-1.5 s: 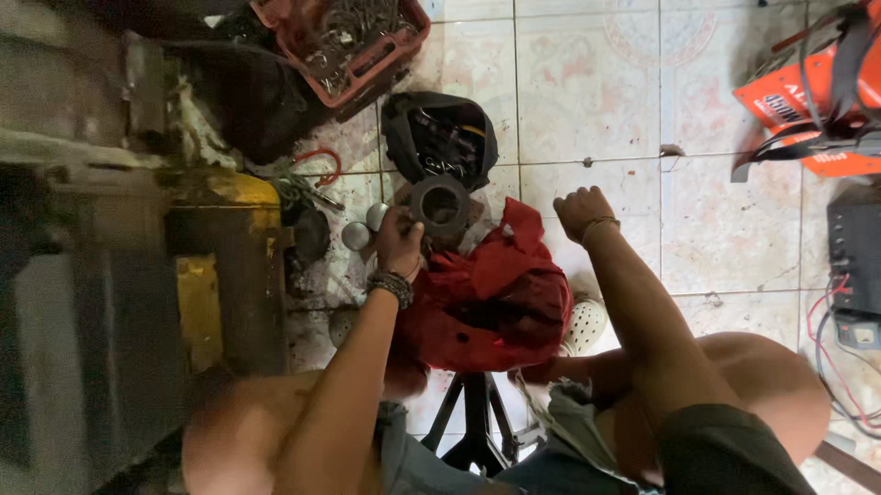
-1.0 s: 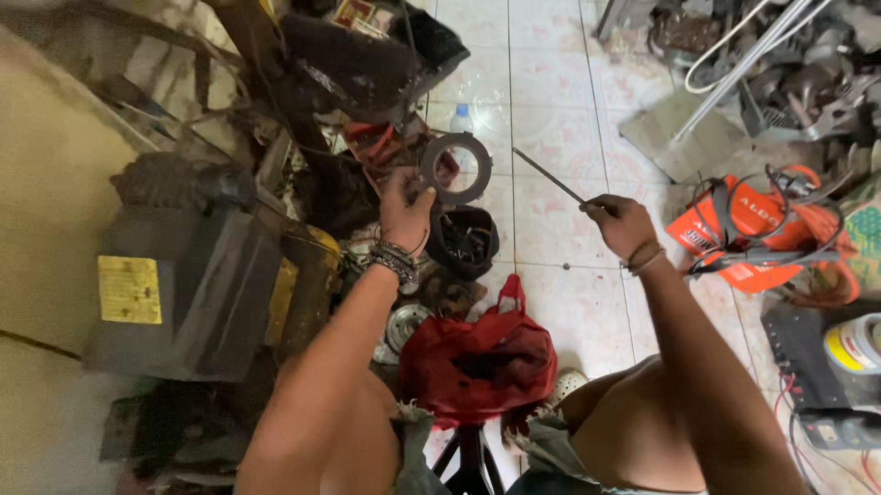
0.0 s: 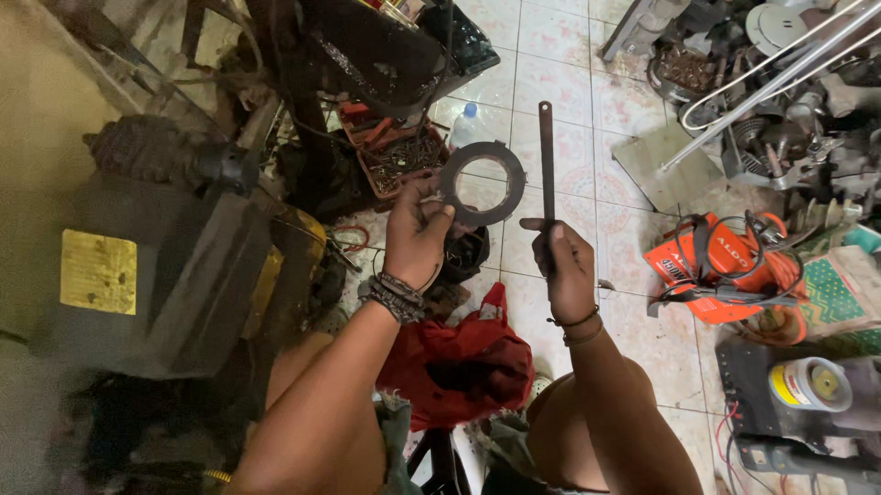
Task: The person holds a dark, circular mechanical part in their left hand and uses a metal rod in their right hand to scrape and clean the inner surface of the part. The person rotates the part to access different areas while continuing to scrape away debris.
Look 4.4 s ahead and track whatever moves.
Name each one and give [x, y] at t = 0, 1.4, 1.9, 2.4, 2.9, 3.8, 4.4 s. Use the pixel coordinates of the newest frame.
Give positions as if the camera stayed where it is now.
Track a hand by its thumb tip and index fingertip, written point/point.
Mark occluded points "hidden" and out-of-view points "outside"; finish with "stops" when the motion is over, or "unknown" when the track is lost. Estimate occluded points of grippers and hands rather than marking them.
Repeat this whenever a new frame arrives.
dark ring-shaped clutch plate: [482, 183] [489, 193] [470, 182] [450, 178] [437, 180] [441, 185] [443, 194]
thin flat metal blade: [548, 186] [564, 153] [543, 172] [497, 154] [453, 181] [452, 202] [452, 205]
left hand: [445, 204]/[445, 185] [447, 204]/[451, 186] [477, 211]/[463, 195] [449, 207]/[439, 191] [436, 210]/[427, 195] [443, 212]/[428, 203] [441, 221]/[430, 214]
right hand: [560, 224]/[528, 222] [534, 197]/[530, 202] [508, 199]/[504, 206] [521, 191]/[490, 200] [502, 214]/[480, 222] [498, 220]/[489, 250] [490, 224]/[487, 255]

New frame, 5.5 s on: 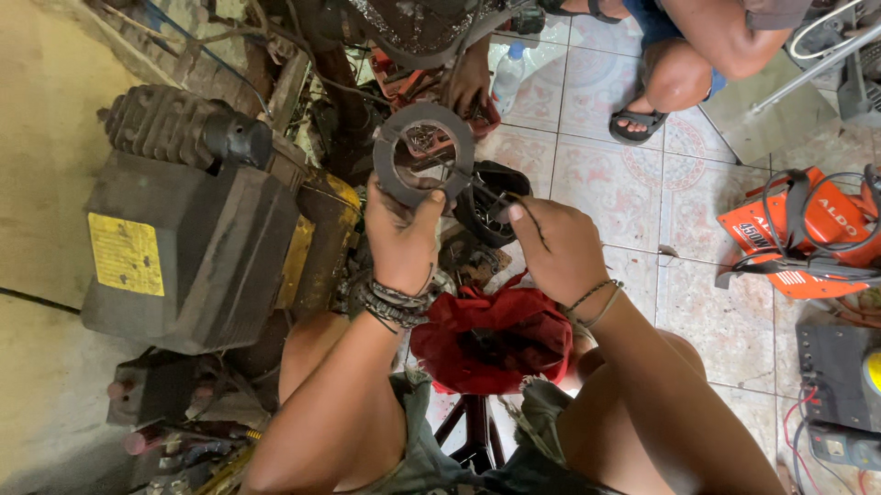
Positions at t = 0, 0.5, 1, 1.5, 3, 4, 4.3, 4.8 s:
dark ring-shaped clutch plate: [423, 154] [451, 170] [442, 167] [431, 163] [431, 158] [434, 161] [439, 161] [427, 156]
left hand: [427, 186]/[413, 177] [447, 205]/[435, 199] [450, 205]/[433, 191] [435, 203]/[420, 194] [438, 194]/[424, 191] [438, 196]/[420, 192] [445, 196]/[430, 189] [428, 191]/[415, 182]

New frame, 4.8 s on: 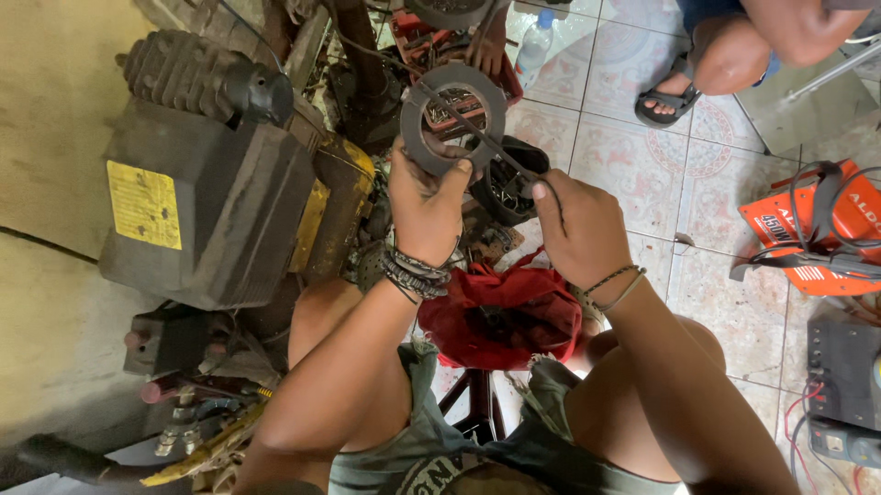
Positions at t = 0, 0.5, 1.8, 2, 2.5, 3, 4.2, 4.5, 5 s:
dark ring-shaped clutch plate: [453, 120] [454, 124] [431, 112] [430, 113] [427, 113] [424, 113] [397, 103] [390, 102] [437, 116]
thin flat metal blade: [487, 140] [486, 144] [501, 153] [501, 155] [501, 153] [503, 156] [498, 153] [503, 150] [554, 115]
left hand: [451, 157]/[439, 146] [459, 162]/[444, 153] [446, 154]/[427, 140] [444, 155]/[425, 143] [441, 156]/[420, 141] [434, 152]/[415, 142] [412, 151]/[386, 129] [409, 147]/[385, 131] [440, 159]/[426, 150]
right hand: [543, 181]/[543, 211] [536, 184]/[537, 211] [556, 192]/[514, 157] [556, 192]/[511, 159] [561, 192]/[517, 160] [559, 189]/[518, 162] [566, 191]/[519, 164] [577, 195]/[532, 163] [571, 186]/[551, 160]

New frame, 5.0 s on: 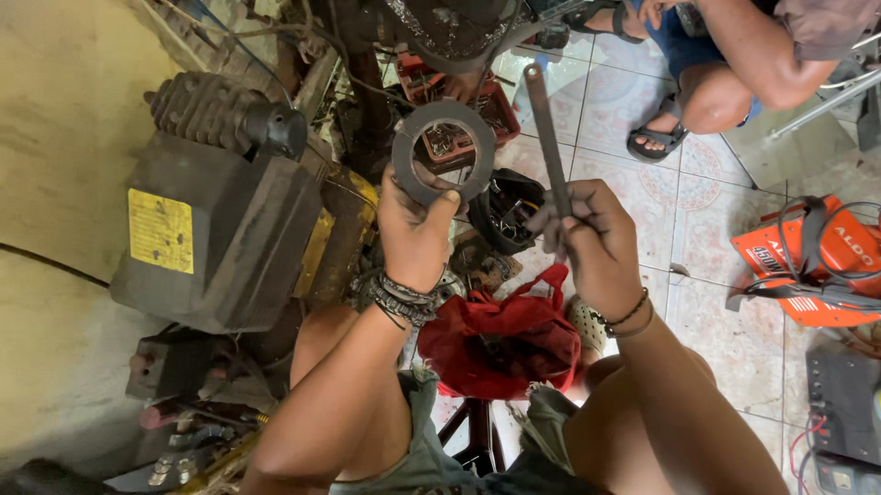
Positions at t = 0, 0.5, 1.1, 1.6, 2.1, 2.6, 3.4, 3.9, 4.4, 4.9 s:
dark ring-shaped clutch plate: [443, 153] [461, 162] [418, 144] [433, 148] [440, 154] [434, 149] [426, 149] [432, 151] [435, 152] [451, 159]
thin flat metal blade: [551, 154] [539, 188] [491, 226] [515, 206] stops
left hand: [445, 191]/[432, 183] [460, 202]/[447, 189] [420, 180]/[401, 173] [437, 188]/[421, 176] [441, 192]/[426, 180] [438, 192]/[420, 178] [431, 185]/[414, 179] [436, 189]/[421, 180] [441, 191]/[425, 179] [453, 191]/[440, 186]
right hand: [568, 218]/[549, 194] [576, 203]/[535, 240] [525, 227]/[522, 280] [548, 216]/[545, 266] [541, 216]/[543, 266] stops

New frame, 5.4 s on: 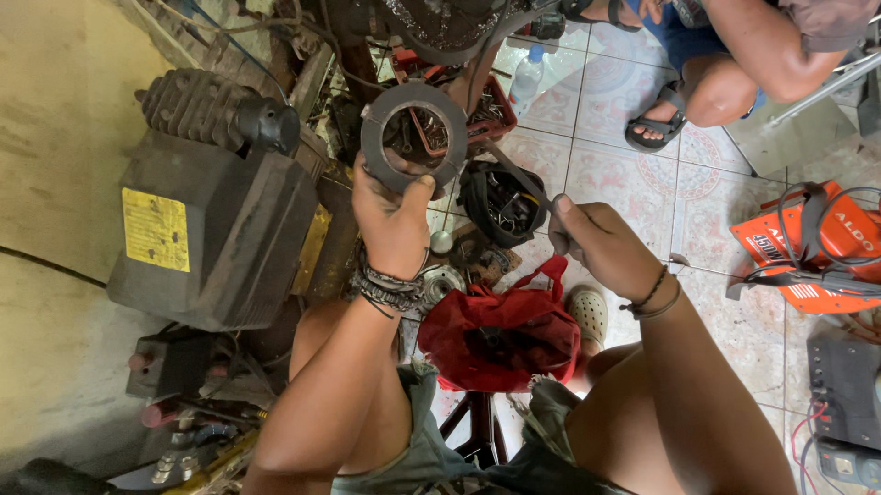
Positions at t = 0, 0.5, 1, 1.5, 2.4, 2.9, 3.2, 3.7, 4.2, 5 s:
dark ring-shaped clutch plate: [413, 138] [452, 150] [451, 148] [445, 145] [430, 138] [423, 134] [439, 142] [442, 145] stops
thin flat metal blade: [531, 188] [518, 195] [527, 189] [512, 201] [524, 194] [535, 178] [523, 195] [515, 194] stops
left hand: [420, 173]/[402, 166] [447, 187]/[434, 180] [446, 188]/[432, 178] [432, 183]/[422, 174] [423, 173]/[409, 162] [421, 174]/[403, 162] [437, 180]/[422, 165] [436, 185]/[423, 170] [441, 184]/[429, 179] [447, 189]/[434, 180]
right hand: [562, 190]/[559, 254] [545, 204]/[559, 257] [549, 191]/[557, 254] [533, 203]/[543, 259] [544, 191]/[551, 246] [559, 189]/[545, 235] [539, 196]/[540, 246] [539, 196]/[543, 246] [533, 205]/[547, 258] [536, 203]/[542, 259]

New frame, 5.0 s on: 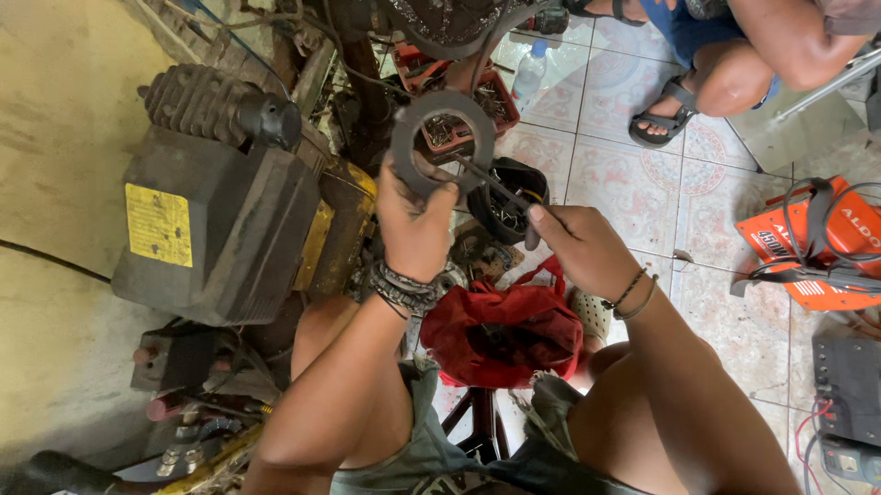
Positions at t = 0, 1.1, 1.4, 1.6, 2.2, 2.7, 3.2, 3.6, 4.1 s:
dark ring-shaped clutch plate: [442, 146] [432, 140] [429, 140] [426, 139] [423, 138] [437, 147] [434, 144] [442, 149] [429, 140]
left hand: [445, 185]/[432, 176] [431, 178]/[415, 173] [432, 179]/[415, 169] [430, 179]/[412, 168] [426, 177]/[408, 167] [440, 181]/[426, 177] [436, 180]/[422, 174] [443, 184]/[430, 180] [429, 178]/[414, 174]

